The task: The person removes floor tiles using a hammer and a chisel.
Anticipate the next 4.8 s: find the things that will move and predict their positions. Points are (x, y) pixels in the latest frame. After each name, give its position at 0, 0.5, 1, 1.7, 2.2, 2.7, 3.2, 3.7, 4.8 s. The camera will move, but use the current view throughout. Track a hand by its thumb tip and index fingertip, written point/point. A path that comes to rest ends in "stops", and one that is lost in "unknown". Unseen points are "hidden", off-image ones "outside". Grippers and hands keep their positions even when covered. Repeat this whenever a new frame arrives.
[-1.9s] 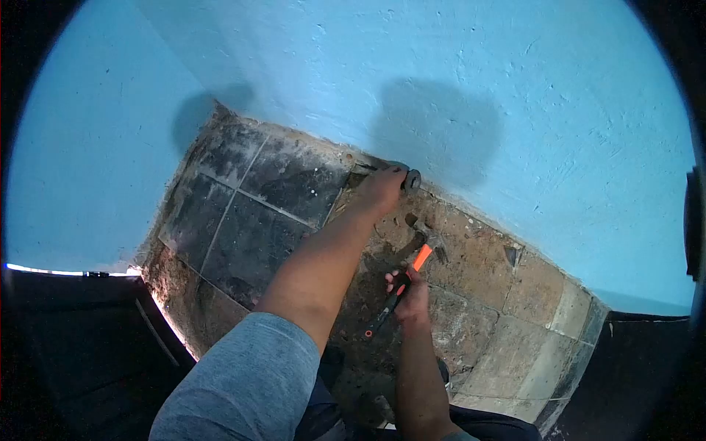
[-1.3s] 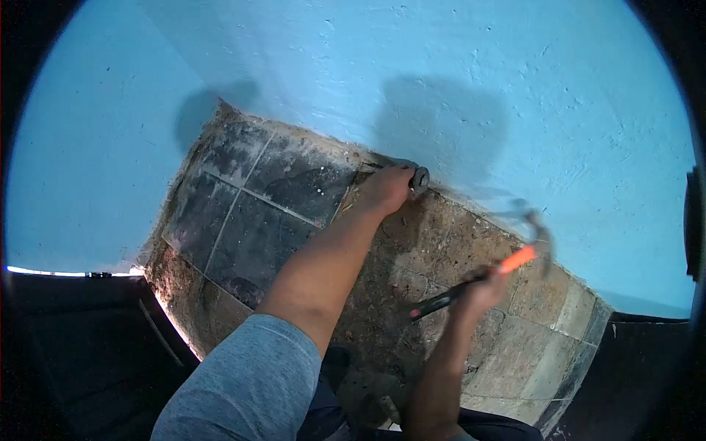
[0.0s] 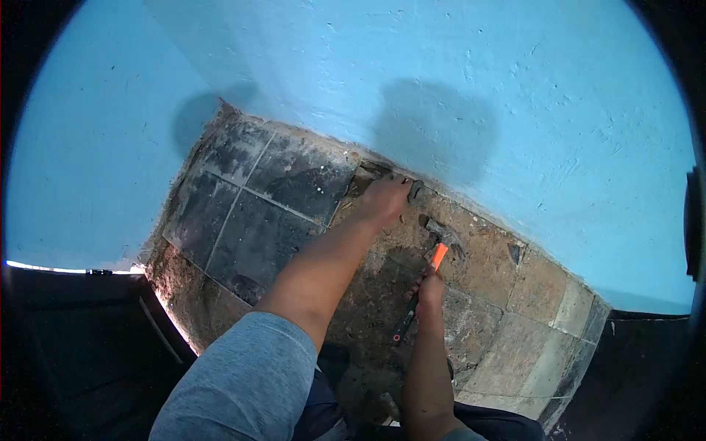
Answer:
claw hammer with orange and black handle: (432, 272) (434, 274) (531, 283) (411, 280) (532, 273) (421, 281) (461, 274) (425, 266) (532, 283)
chisel with round hand guard: (395, 184) (392, 184) (392, 183) (390, 195) (389, 192) (391, 188) (386, 190) (391, 190) (386, 201)
left hand: (399, 201)/(407, 184) (397, 197)/(404, 183) (398, 190)/(403, 179) (397, 215)/(404, 200) (396, 201)/(404, 187) (395, 197)/(401, 187) (393, 202)/(398, 190) (400, 205)/(399, 194) (392, 208)/(398, 198)
right hand: (433, 264)/(423, 271) (436, 264)/(426, 272) (541, 272)/(524, 265) (412, 268)/(405, 278) (545, 268)/(529, 264) (421, 270)/(415, 276) (470, 264)/(458, 268) (424, 255)/(418, 265) (544, 274)/(530, 274)

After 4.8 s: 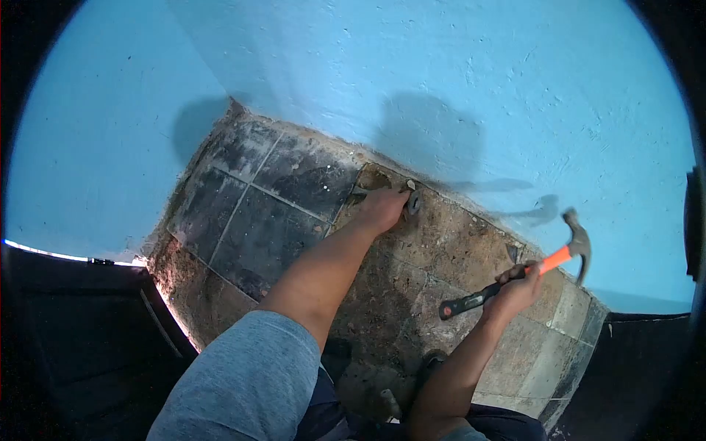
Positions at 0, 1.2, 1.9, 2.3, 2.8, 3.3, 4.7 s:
claw hammer with orange and black handle: (529, 273) (518, 280) (430, 283) (458, 283) (406, 282) (451, 283) (445, 284)
chisel with round hand guard: (390, 198) (389, 206) (383, 222) (381, 217) (371, 219) (373, 227) (392, 199)
left hand: (396, 205)/(402, 197) (393, 215)/(401, 203) (387, 236)/(399, 219) (385, 230)/(394, 215) (378, 226)/(387, 214) (383, 242)/(380, 242) (399, 210)/(403, 194)
right hand: (541, 265)/(527, 265) (535, 272)/(518, 274) (437, 272)/(426, 281) (469, 269)/(455, 276) (408, 274)/(400, 282) (458, 267)/(447, 276) (453, 268)/(442, 278)

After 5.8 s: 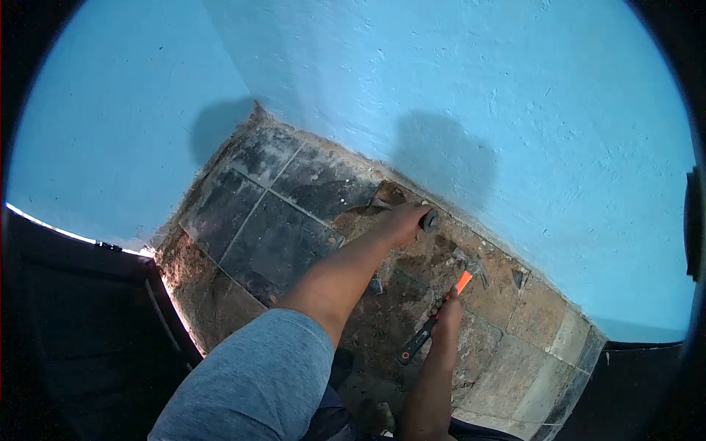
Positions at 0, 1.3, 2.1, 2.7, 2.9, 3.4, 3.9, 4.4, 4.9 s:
claw hammer with orange and black handle: (449, 298) (431, 294) (521, 301) (452, 296) (451, 297) (520, 304) (429, 297) (430, 298) (464, 305)
left hand: (415, 226)/(425, 212) (415, 217)/(418, 210) (418, 216)/(421, 211) (416, 236)/(421, 227) (409, 241)/(418, 228) (413, 227)/(416, 224) (412, 234)/(423, 217) (414, 235)/(417, 225) (419, 225)/(429, 204)
right hand: (457, 285)/(447, 294) (434, 284)/(428, 286) (538, 289)/(527, 293) (451, 284)/(450, 289) (450, 284)/(449, 288) (532, 292)/(523, 290) (432, 283)/(425, 288) (434, 284)/(428, 289) (470, 291)/(463, 297)

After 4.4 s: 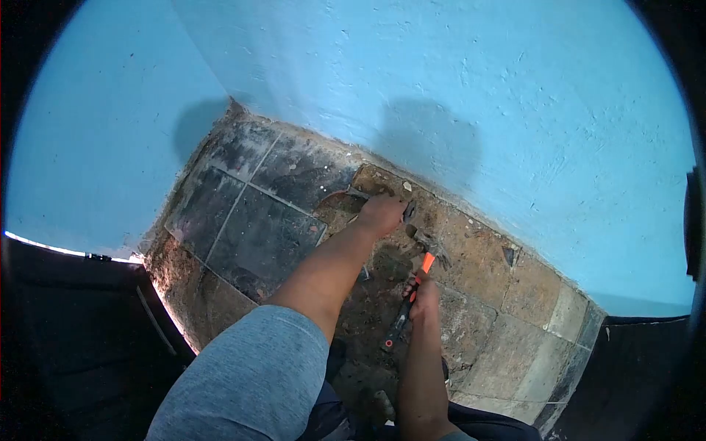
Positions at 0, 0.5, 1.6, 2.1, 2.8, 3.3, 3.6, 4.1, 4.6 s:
claw hammer with orange and black handle: (418, 281) (454, 286) (428, 278) (486, 285) (402, 282) (431, 282) stops
chisel with round hand guard: (386, 204) (396, 187) (385, 204) (387, 199) (351, 175) (374, 168) (348, 162) (297, 142) (316, 154)
left hand: (397, 218)/(399, 207) (401, 206)/(410, 184) (388, 220)/(404, 200) (394, 210)/(399, 201) (362, 178)/(350, 169) (384, 175)/(382, 157) (357, 164)/(347, 154) (302, 129)/(294, 138) (315, 139)/(312, 148)
right hand: (421, 266)/(415, 271) (458, 271)/(452, 278) (432, 266)/(424, 273) (500, 274)/(490, 274) (403, 267)/(400, 274) (438, 263)/(430, 271) (429, 267)/(422, 276) (430, 264)/(422, 272) (430, 268)/(424, 278)

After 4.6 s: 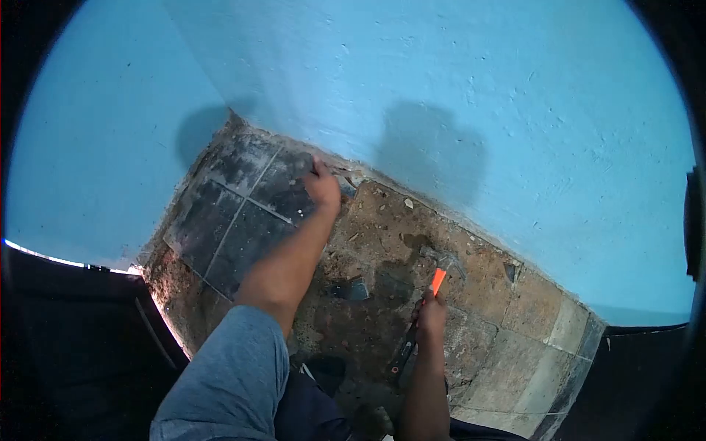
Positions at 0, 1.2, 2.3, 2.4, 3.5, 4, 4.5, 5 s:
claw hammer with orange and black handle: (429, 300) (431, 300) (437, 300) (439, 304) (440, 313) (410, 307) (382, 304) (417, 299)
chisel with round hand guard: (316, 171) (256, 176) (395, 230) (391, 234) (387, 215) (384, 213) (356, 209) (372, 178)
left hand: (315, 156)/(312, 165) (262, 162)/(273, 166) (398, 237)/(415, 227) (389, 241)/(408, 233) (391, 232)/(398, 227) (383, 231)/(395, 220) (356, 222)/(372, 215) (382, 184)/(375, 163)
right hand: (431, 288)/(425, 297) (436, 283)/(427, 292) (444, 286)/(435, 292) (446, 290)/(437, 298) (456, 300)/(446, 305) (423, 295)/(414, 297) (380, 289)/(375, 292) (419, 285)/(412, 292)

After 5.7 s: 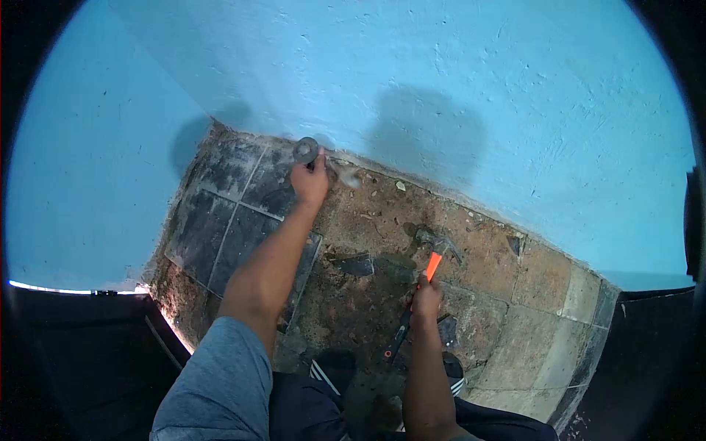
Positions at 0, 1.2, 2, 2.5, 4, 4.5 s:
claw hammer with orange and black handle: (424, 286) (464, 290) (474, 276) (468, 277) (448, 283) (365, 312)
chisel with round hand guard: (309, 160) (385, 315) (384, 315) (399, 326) (347, 229) (346, 231)
dark oblong tile fragment: (354, 265) (354, 265) (389, 290) (406, 309) (402, 316) (402, 316)
small whitish mortar chip: (347, 178) (359, 227) (359, 227) (359, 227) hidden hidden
left hand: (323, 154)/(315, 152) (396, 322)/(404, 307) (390, 319)/(397, 302) (410, 336)/(412, 327) (359, 244)/(370, 218) (358, 249)/(372, 222)
right hand: (424, 272)/(417, 281) (472, 273)/(465, 281) (484, 254)/(475, 264) (476, 253)/(467, 265) (451, 259)/(446, 272) (368, 296)/(362, 301)

